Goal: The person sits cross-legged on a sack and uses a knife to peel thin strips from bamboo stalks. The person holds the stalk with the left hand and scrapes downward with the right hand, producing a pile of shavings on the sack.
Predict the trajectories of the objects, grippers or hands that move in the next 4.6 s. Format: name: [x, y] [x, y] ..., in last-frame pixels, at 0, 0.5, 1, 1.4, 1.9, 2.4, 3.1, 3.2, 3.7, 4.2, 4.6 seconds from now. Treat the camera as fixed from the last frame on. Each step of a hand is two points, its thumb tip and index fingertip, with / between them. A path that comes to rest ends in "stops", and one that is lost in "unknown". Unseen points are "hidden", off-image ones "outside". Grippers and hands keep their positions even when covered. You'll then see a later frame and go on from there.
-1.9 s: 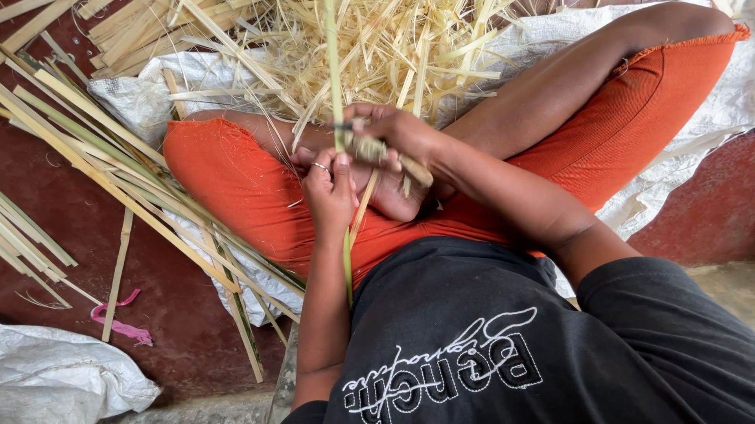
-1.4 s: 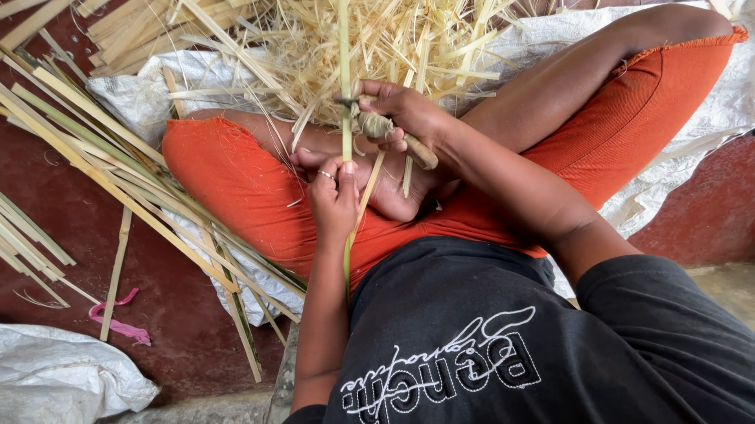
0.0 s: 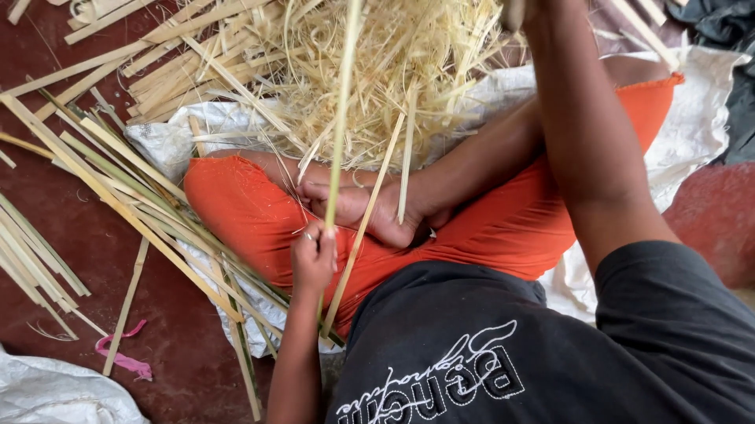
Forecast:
knife with wrapped wooden handle: hidden [378, 182] [362, 143] [366, 162] [361, 132] [371, 104] [376, 121] [379, 108] [412, 19] [425, 103] [390, 164]
long greenish bamboo strip: [339, 147] [336, 125] [321, 101] [325, 116] [325, 110] [335, 118] [340, 123] [343, 122] [362, 123] [323, 159] [312, 160]
left hand: [327, 235]/[337, 237] [330, 162]/[340, 155] [326, 161]/[331, 159] [326, 163]/[333, 163] [330, 167]/[337, 163] [336, 180]/[340, 182] [341, 184]/[342, 184] [341, 191]/[343, 185] [344, 216]/[345, 208] [323, 189]/[333, 189] [315, 176]/[325, 179]

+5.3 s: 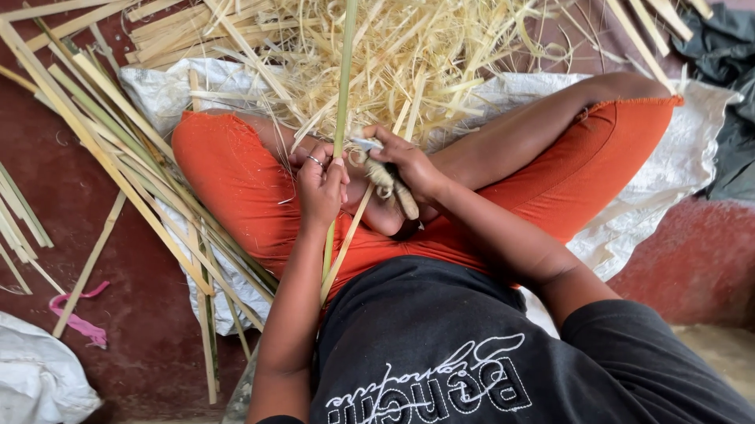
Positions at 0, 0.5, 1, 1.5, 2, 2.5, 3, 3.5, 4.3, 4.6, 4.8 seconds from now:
knife with wrapped wooden handle: [385, 180] [385, 178] [385, 184] [376, 176] [372, 180] [380, 175] [385, 169] [391, 123] [380, 167] [388, 139] [387, 171]
long greenish bamboo strip: [339, 141] [353, 136] [354, 141] [347, 136] [340, 140] [353, 140] [353, 137] [357, 138] [352, 139] [358, 147] [355, 151]
left hand: [338, 158]/[346, 161] [344, 158]/[352, 155] [346, 167]/[352, 157] [342, 162]/[346, 152] [334, 159]/[342, 158] [343, 169]/[352, 166] [343, 171]/[353, 167] [349, 175]/[360, 171] [345, 176]/[354, 180] stops
right hand: [371, 148]/[359, 138] [369, 153]/[355, 128] [373, 155]/[358, 144] [357, 138]/[352, 144] [352, 146]/[343, 139] [364, 142]/[360, 139] [367, 137]/[363, 132] [378, 95]/[362, 80] [359, 137]/[353, 136] [373, 114]/[359, 109] [372, 142]/[363, 135]

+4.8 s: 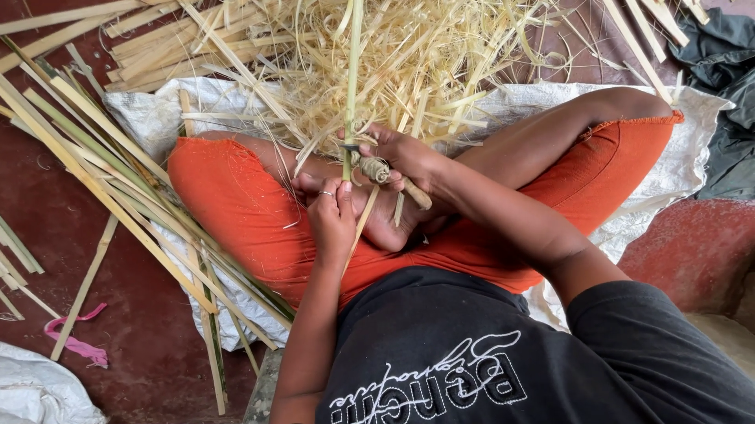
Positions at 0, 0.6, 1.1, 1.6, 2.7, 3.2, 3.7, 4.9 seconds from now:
knife with wrapped wooden handle: [383, 173] [386, 109] [399, 70] hidden [426, 137] [402, 133] [400, 138] [390, 140]
long greenish bamboo strip: [348, 153] [354, 148] [359, 141] [367, 152] [325, 68] outside outside [340, 3]
left hand: [345, 181]/[350, 186] [350, 185]/[353, 187] [352, 186]/[356, 189] [356, 202]/[359, 204] [318, 119]/[293, 103] [346, 109]/[361, 113] [362, 121]/[372, 138] [344, 126]/[355, 140]
right hand: [366, 143]/[356, 136] [377, 84]/[365, 66] [386, 42]/[371, 36] unknown

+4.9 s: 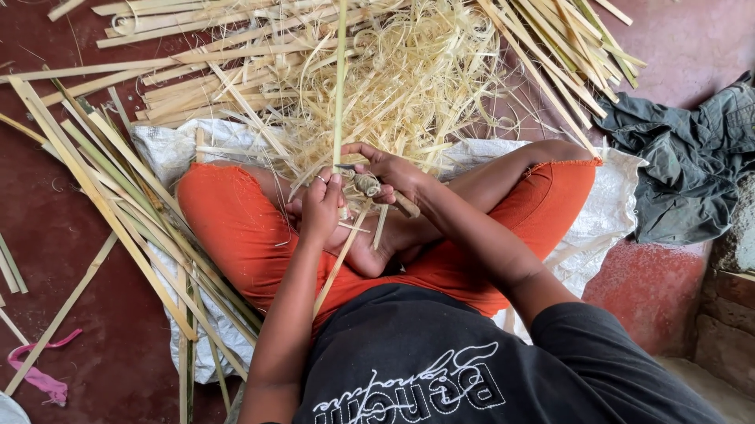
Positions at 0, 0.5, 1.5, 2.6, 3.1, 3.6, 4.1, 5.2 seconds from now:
knife with wrapped wooden handle: [375, 188] [382, 179] [377, 176] [377, 168] [371, 183] [371, 174] [371, 155] [378, 157]
long greenish bamboo strip: [340, 82] [371, 93] [366, 96] [350, 107] [345, 108] [348, 114] [346, 108] [353, 143]
left hand: [337, 175]/[345, 188] [345, 184]/[351, 199] [349, 182]/[353, 193] [339, 190]/[345, 201] [338, 193]/[343, 198] [339, 194]/[346, 198] [338, 202]/[344, 200] [329, 230]/[335, 230]
right hand: [358, 166]/[343, 151] [365, 157]/[352, 146] [364, 155]/[353, 147] [363, 143]/[347, 138] [353, 159]/[337, 152] [354, 152]/[345, 147] [357, 130]/[349, 123] [366, 131]/[358, 131]

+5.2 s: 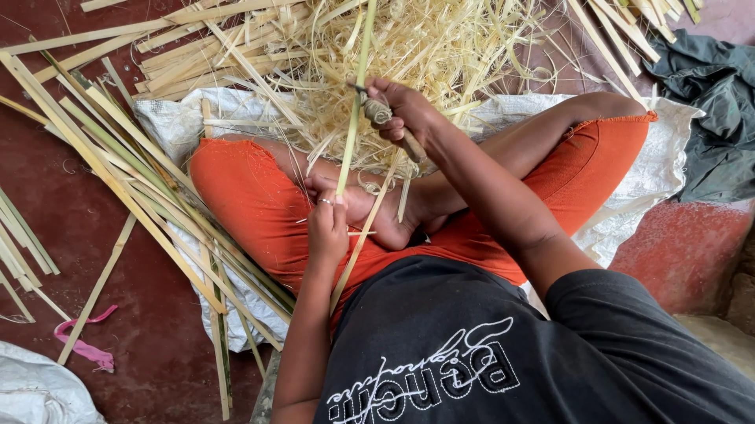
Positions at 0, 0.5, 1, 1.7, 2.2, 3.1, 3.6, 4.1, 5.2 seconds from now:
knife with wrapped wooden handle: [385, 119] [379, 148] [424, 75] [405, 136] [413, 115] [378, 159] [393, 155] [395, 130] [397, 162]
long greenish bamboo strip: [356, 104] [353, 103] [370, 129] [370, 115] [368, 130] [347, 130] [358, 110] [362, 122] [355, 141]
left hand: [336, 201]/[342, 201] [327, 202]/[338, 214] [329, 231]/[333, 244] [366, 129]/[360, 145] [365, 165]/[362, 174] [352, 162]/[348, 140] [349, 139]/[358, 139] [349, 153]/[360, 161] [349, 171]/[359, 181]
right hand: [370, 89]/[361, 89] [363, 121]/[356, 112] [419, 45]/[408, 31] [387, 104]/[379, 92] [395, 87]/[387, 78] [369, 112]/[355, 109] [376, 114]/[367, 99] [380, 93]/[368, 87] [378, 123]/[361, 107]

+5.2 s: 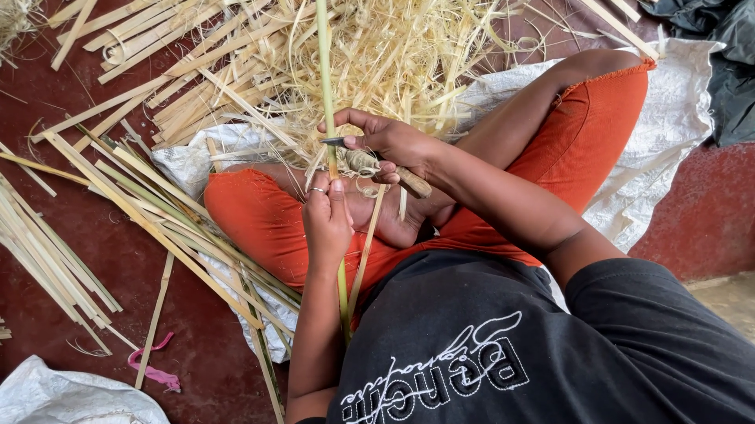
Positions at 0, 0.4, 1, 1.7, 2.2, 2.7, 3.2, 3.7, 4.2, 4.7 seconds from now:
knife with wrapped wooden handle: [373, 165] [379, 143] [389, 129] outside [432, 179] [398, 175] [378, 152] [377, 193] [375, 202] [366, 194]
long greenish bamboo strip: [332, 153] [343, 153] [352, 155] [334, 152] [303, 131] [293, 93] [335, 94] [334, 88] [333, 92] [313, 100]
left hand: [334, 182]/[347, 189] [346, 195]/[357, 201] [351, 204]/[359, 211] [311, 196]/[316, 179] [280, 140]/[246, 130] [320, 160]/[324, 148] [328, 187]/[343, 195] [327, 189]/[339, 202] [327, 190]/[338, 203] [323, 194]/[336, 208]
right hand: [346, 132]/[328, 121] [359, 104]/[345, 104] [366, 104]/[353, 97] [388, 76]/[371, 47] [398, 171]/[396, 178] [382, 147]/[372, 114] [350, 120]/[329, 116] [348, 165]/[329, 155] [344, 179]/[325, 174] [339, 167]/[318, 162]

